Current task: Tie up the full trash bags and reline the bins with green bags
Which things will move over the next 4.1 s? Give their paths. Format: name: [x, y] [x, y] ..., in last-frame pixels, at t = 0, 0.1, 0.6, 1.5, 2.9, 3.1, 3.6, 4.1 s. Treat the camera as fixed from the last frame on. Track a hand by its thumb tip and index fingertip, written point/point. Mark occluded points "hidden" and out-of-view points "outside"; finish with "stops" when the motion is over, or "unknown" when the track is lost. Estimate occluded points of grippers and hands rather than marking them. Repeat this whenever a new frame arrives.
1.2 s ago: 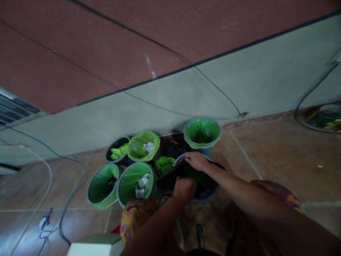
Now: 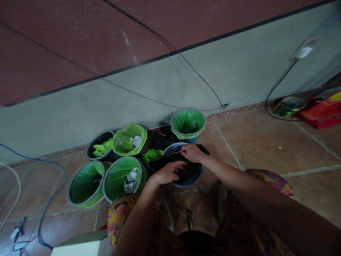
left hand: [177, 180]/[187, 166] [175, 177]/[185, 164] [172, 170]/[180, 163] [173, 169]/[179, 161] [179, 165]/[181, 165] [178, 168]/[178, 166] [178, 158]/[169, 146] [184, 160]/[182, 155]
right hand: [182, 153]/[181, 155] [182, 155]/[181, 157] [182, 167]/[183, 166] [184, 168]/[183, 169] [182, 161]/[181, 163] [179, 156]/[179, 159] [176, 143]/[176, 145] [176, 136]/[178, 143]

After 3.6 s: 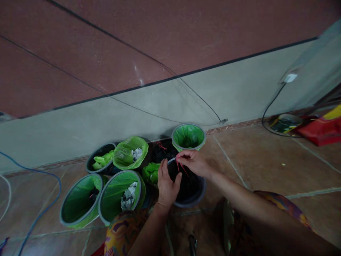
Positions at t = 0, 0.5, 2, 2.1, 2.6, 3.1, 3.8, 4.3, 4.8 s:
left hand: [179, 174]/[170, 160] [185, 175]/[183, 170] unknown
right hand: [177, 158]/[177, 160] [177, 152]/[179, 158] [177, 169]/[182, 172] [175, 166]/[178, 168] [189, 170]/[189, 175] [182, 169]/[174, 170] [180, 171]/[178, 172] [182, 168]/[180, 171] [190, 161]/[187, 163]

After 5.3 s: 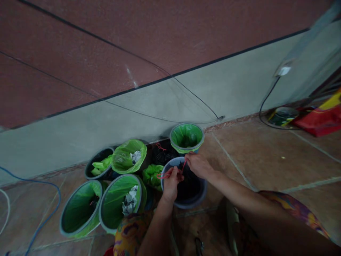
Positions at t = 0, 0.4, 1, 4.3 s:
black trash bag with red drawstring: [186, 186] [190, 187] [189, 187] [183, 170]
left hand: [178, 167]/[178, 172] [184, 173]/[186, 172] [182, 173]/[183, 174] [183, 173]/[166, 158]
right hand: [188, 160]/[185, 163] [175, 166]/[172, 166] [185, 172]/[182, 175] [182, 157]/[181, 154]

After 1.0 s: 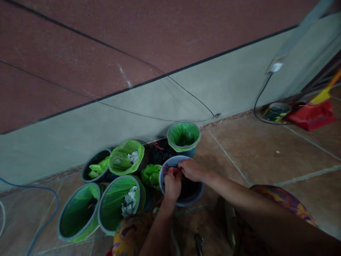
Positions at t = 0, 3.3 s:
black trash bag with red drawstring: [186, 186] [180, 169]
left hand: [180, 171]/[181, 172] [180, 171]/[163, 157]
right hand: [182, 171]/[179, 173] [178, 156]/[178, 152]

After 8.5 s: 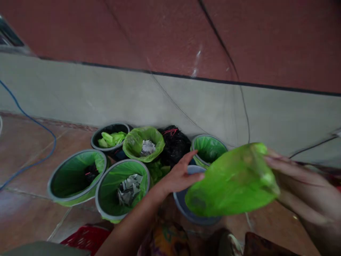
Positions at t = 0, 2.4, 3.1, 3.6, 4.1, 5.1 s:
green plastic bin liner: [234, 181] [222, 197] [245, 205] [229, 196] [231, 187] [251, 204]
left hand: [202, 177]/[198, 152] [161, 155]/[150, 148] [231, 196]/[226, 186] [206, 175]/[205, 175] [189, 165]/[186, 171] [227, 186]/[213, 176]
right hand: [259, 165]/[244, 155] [252, 181]/[242, 184] [247, 176]/[232, 180] unknown

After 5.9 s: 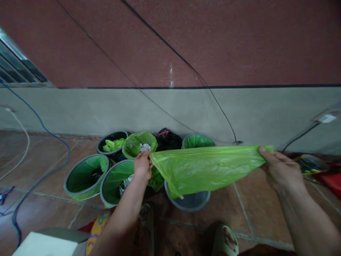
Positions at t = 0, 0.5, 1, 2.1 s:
green plastic bin liner: [202, 168] [206, 169] [204, 169] [212, 164]
left hand: [150, 146]/[150, 151] [166, 163]/[167, 155] [167, 153]/[167, 150] [166, 167]/[172, 166]
right hand: [257, 149]/[263, 152] [256, 147]/[261, 151] [242, 150]/[256, 139] [254, 149]/[262, 147]

